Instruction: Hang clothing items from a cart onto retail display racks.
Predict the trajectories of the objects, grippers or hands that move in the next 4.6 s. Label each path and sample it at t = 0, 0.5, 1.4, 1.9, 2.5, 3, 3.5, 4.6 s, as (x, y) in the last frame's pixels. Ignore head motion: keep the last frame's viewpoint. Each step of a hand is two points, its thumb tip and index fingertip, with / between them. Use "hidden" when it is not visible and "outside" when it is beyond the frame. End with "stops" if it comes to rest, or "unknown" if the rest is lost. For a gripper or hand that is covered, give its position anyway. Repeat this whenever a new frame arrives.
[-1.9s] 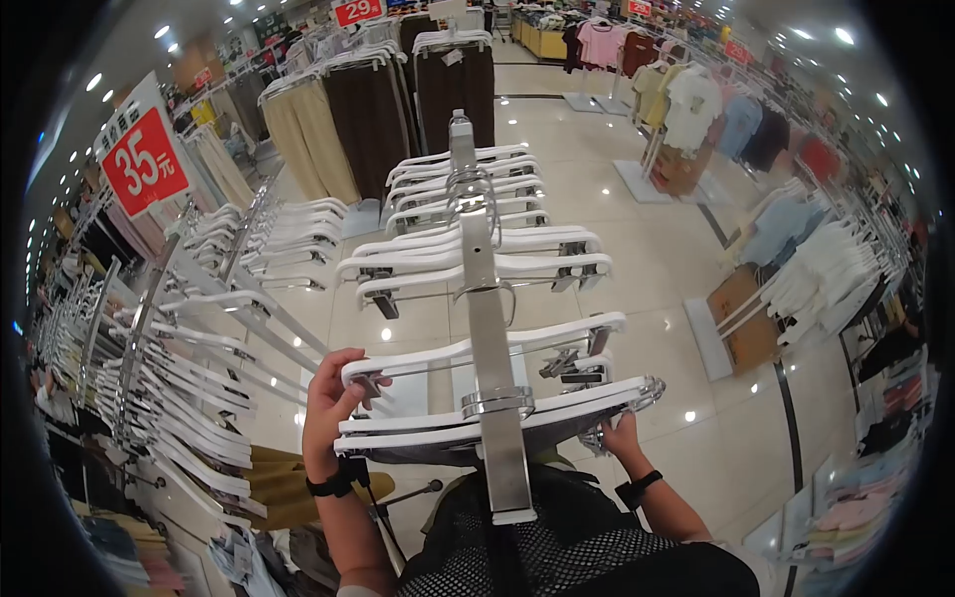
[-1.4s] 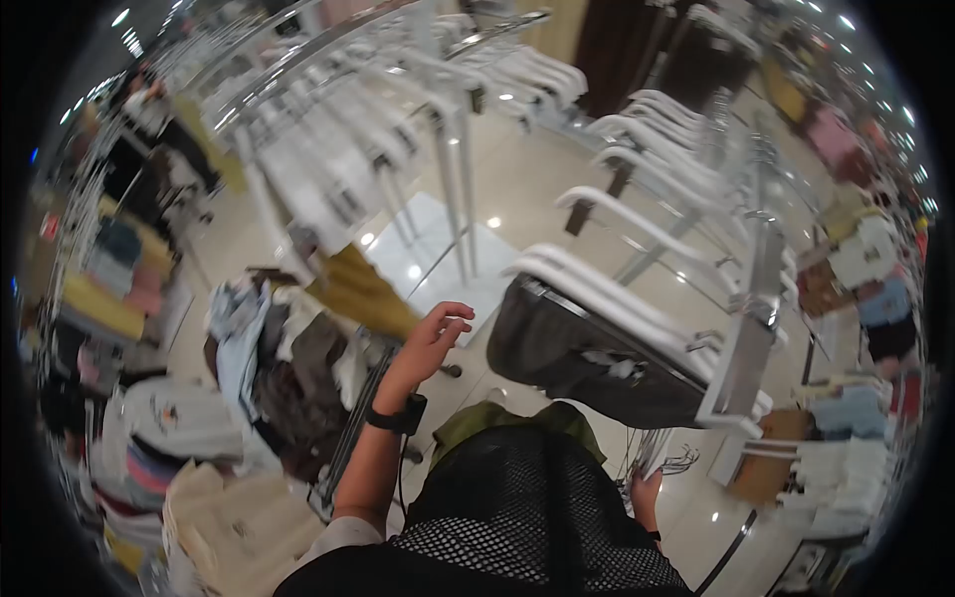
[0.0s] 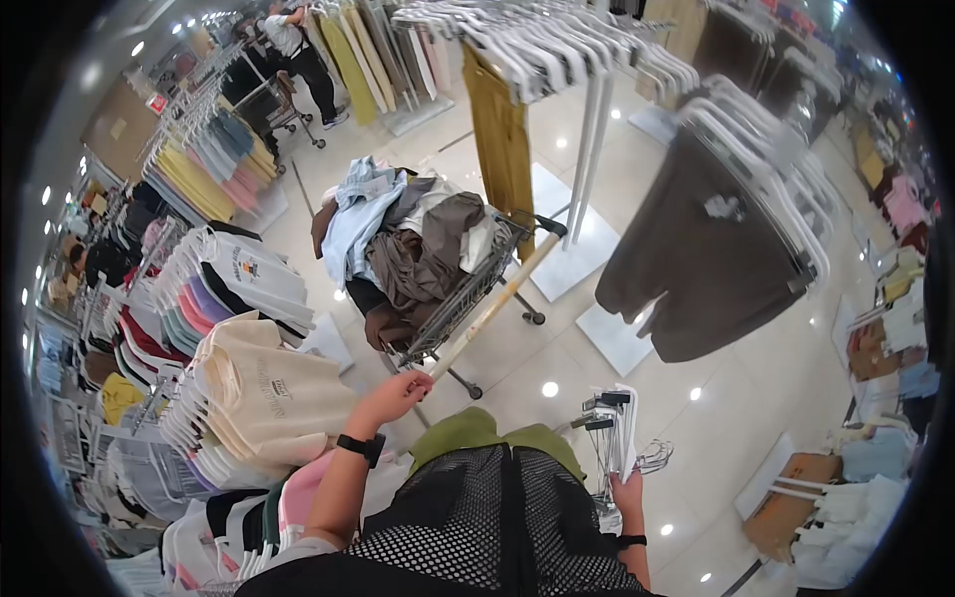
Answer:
bunch of white clip hangers: (619, 440) (522, 310) (403, 250) (403, 262) stops
bunch of white clip hangers: (768, 127) (768, 127) (768, 127) (768, 127) (768, 127) (768, 127) (770, 131) (770, 147)
left hand: (423, 386)/(429, 380) (349, 387)/(354, 379) (348, 434)/(341, 423) (377, 367)/(382, 359) (489, 343)/(498, 334) (746, 213)/(754, 168) (790, 179)/(779, 165) (772, 158)/(776, 150)
right hand: (611, 471)/(623, 458) (517, 357)/(529, 334) (412, 254)/(416, 257) (554, 326)/(556, 325) (716, 390)/(718, 385) (842, 239)/(864, 210) (800, 192)/(808, 152) (797, 179)/(802, 160)

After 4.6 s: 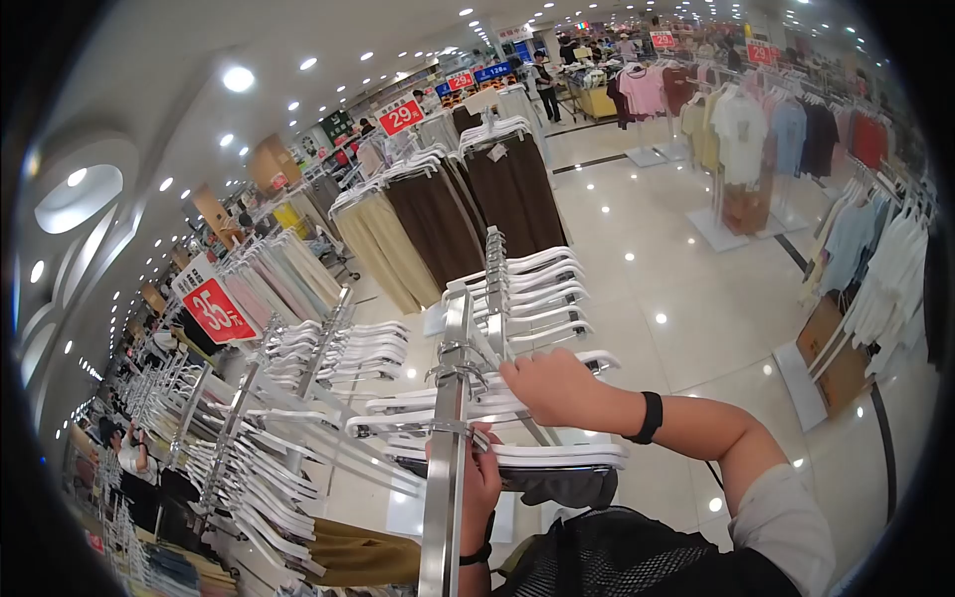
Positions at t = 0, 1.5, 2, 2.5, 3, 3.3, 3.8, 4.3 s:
bunch of white clip hangers: (485, 396) (469, 387) (472, 377) (493, 374) (474, 366) (537, 387) (648, 473) hidden
left hand: (485, 447)/(482, 428) (365, 418)/(374, 401) (367, 405)/(368, 389) (401, 422)/(430, 409) (375, 394)/(405, 377) (391, 408)/(413, 387) (449, 523)/(444, 511) outside
right hand: (536, 397)/(522, 373) (545, 373)/(511, 353) (542, 364)/(516, 341) (554, 364)/(528, 342) (562, 372)/(549, 355) (617, 391)/(594, 365) (662, 469)/(661, 460) (702, 551)/(705, 549)

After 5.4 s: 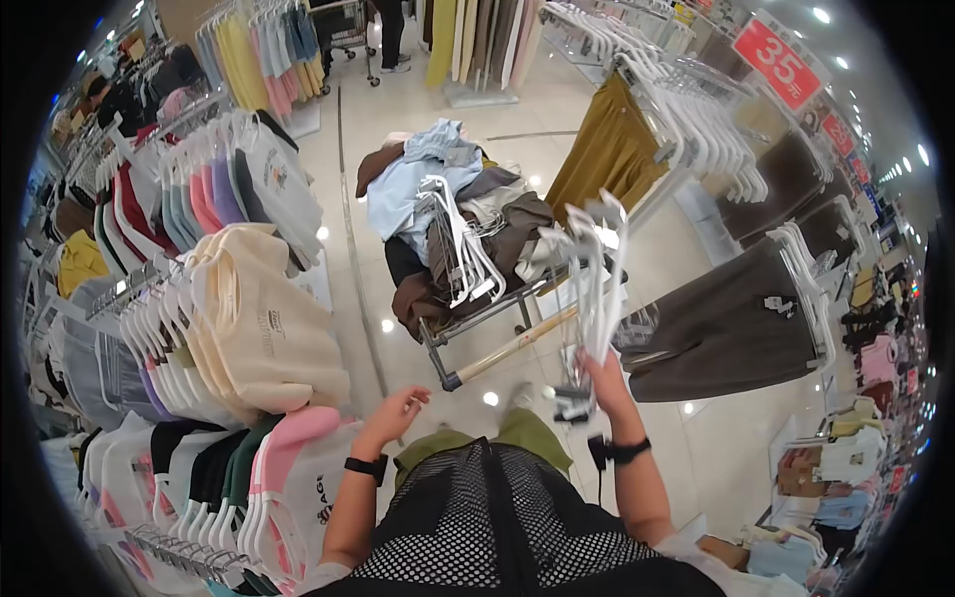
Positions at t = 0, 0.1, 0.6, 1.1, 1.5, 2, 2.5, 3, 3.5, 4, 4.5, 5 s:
bunch of white clip hangers: (597, 306) (558, 263) (457, 226) (448, 234) (453, 200) stops
single white clip hanger: hidden hidden hidden hidden (408, 249) (410, 256) (409, 244) (415, 238) (426, 225) (420, 228) (411, 227) (411, 223)
gray-brown trousers: (507, 236) (507, 236) (507, 236) (507, 236) (507, 236) (507, 236) (507, 236) (507, 236) (510, 225) (544, 203) (684, 240) (686, 401)
left hand: (417, 400)/(426, 389) (403, 392)/(409, 380) (384, 404)/(388, 395) (382, 348)/(383, 342) (416, 267)/(421, 253) (426, 271)/(424, 257) (427, 258)/(422, 244) (426, 243)/(423, 235) (437, 235)/(424, 213) (436, 240)/(429, 236) (433, 240)/(425, 238) (442, 236)/(431, 236)
right hand: (583, 351)/(580, 343) (547, 305)/(547, 304) (454, 239)/(456, 235) (471, 263)/(487, 269) (516, 307)/(515, 285) (519, 316)/(515, 319) (515, 303)/(515, 306) (509, 298)/(513, 292) (544, 182)/(554, 178) (588, 162)/(579, 160) (790, 220)/(810, 220) (858, 484)/(867, 471)

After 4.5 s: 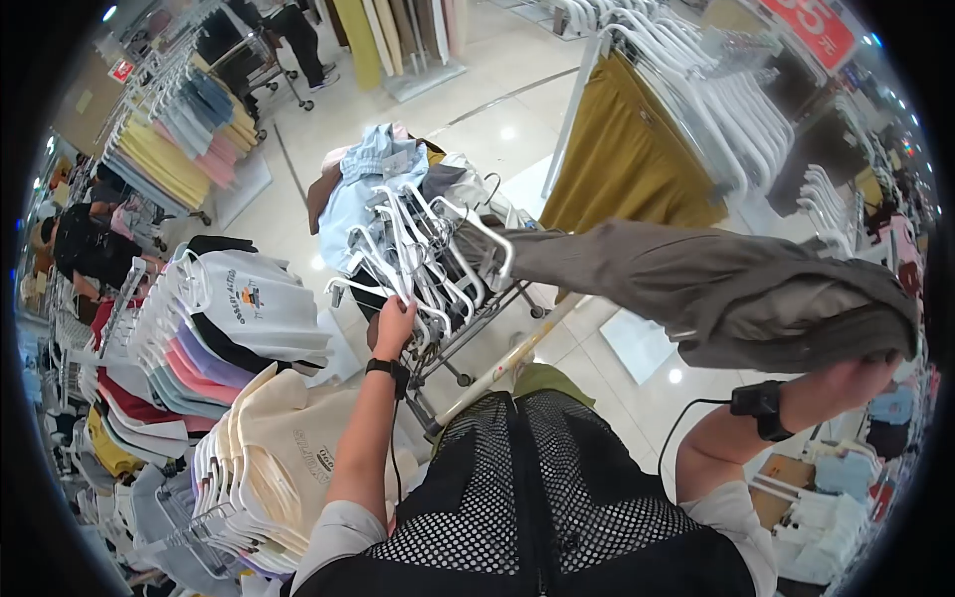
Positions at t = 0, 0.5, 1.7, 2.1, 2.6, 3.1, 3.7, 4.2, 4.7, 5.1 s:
single white clip hanger: (385, 298) (381, 299) (632, 383) (753, 446) (768, 403) (834, 393) (807, 316) (814, 343) (790, 429) (788, 449)
gray-brown trousers: (716, 291) (726, 446) (726, 434) (712, 444) (723, 434) (739, 394) (716, 373) (716, 374) (740, 427) (735, 430)
left hand: (414, 303)/(405, 300) (420, 301)/(409, 301) (566, 418)/(575, 405) (714, 449)/(726, 436) (723, 354)/(736, 332) (742, 359)/(739, 355) (700, 347)/(700, 353) (684, 342)/(666, 342) (753, 366)/(753, 360) (774, 410)/(784, 392)

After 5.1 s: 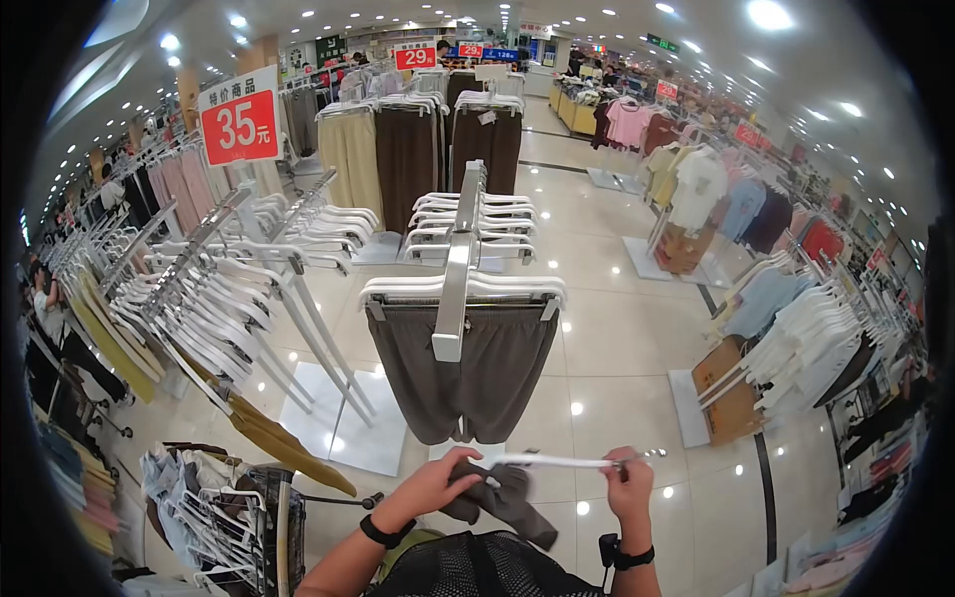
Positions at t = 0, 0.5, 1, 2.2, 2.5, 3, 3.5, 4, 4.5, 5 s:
single white clip hanger: (567, 463) (494, 474) (427, 474) (393, 440) (424, 436) (475, 451) (552, 465) (580, 489) (526, 482) (517, 459)
gray-brown trousers: (500, 500) (450, 491) (409, 502) (367, 464) (397, 460) (472, 485) (501, 511) (520, 534) (525, 518) (513, 501)
left hand: (474, 473)/(474, 450) (465, 503)/(466, 473) (420, 485)/(424, 469) (367, 450)/(369, 441) (403, 442)/(400, 434) (478, 458)/(477, 431) (498, 502)/(490, 468) (534, 521)/(534, 487) (496, 502)/(490, 467) (462, 496)/(442, 462)
right hand: (601, 461)/(609, 458) (518, 474)/(525, 469) (430, 468)/(433, 446) (393, 437)/(398, 432) (422, 434)/(427, 428) (507, 477)/(503, 473) (492, 480)/(476, 471) (490, 518)/(470, 513) (534, 500)/(522, 491) (556, 479)/(553, 478)

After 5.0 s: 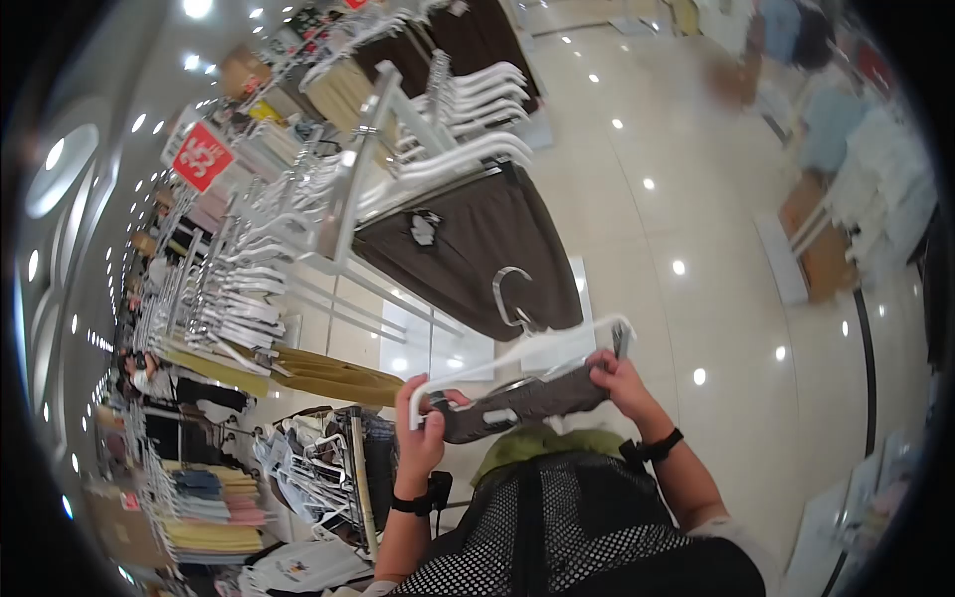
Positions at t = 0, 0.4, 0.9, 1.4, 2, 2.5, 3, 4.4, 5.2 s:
single white clip hanger: (522, 354) (515, 368) (514, 384) (454, 393) (463, 413) (471, 405) (478, 394) (392, 337) (444, 378)
gray-brown trousers: (522, 403) (523, 422) (538, 423) (526, 414) (420, 394) (365, 376) (410, 392) (402, 365) (426, 398)
left hand: (439, 407)/(423, 371) (430, 408)/(424, 382) (458, 415)/(456, 400) (456, 410)/(459, 364) (443, 419)/(449, 409) (450, 414)/(452, 394) (426, 389)/(438, 372) (401, 340)/(398, 321) (429, 393)/(442, 364)
right hand: (589, 369)/(587, 367) (599, 366)/(597, 358) (557, 410)/(582, 370) (468, 393)/(472, 378) (434, 415)/(433, 399) (377, 381)/(373, 370) (436, 379)/(435, 370) (406, 329)/(404, 327) (453, 394)/(465, 365)

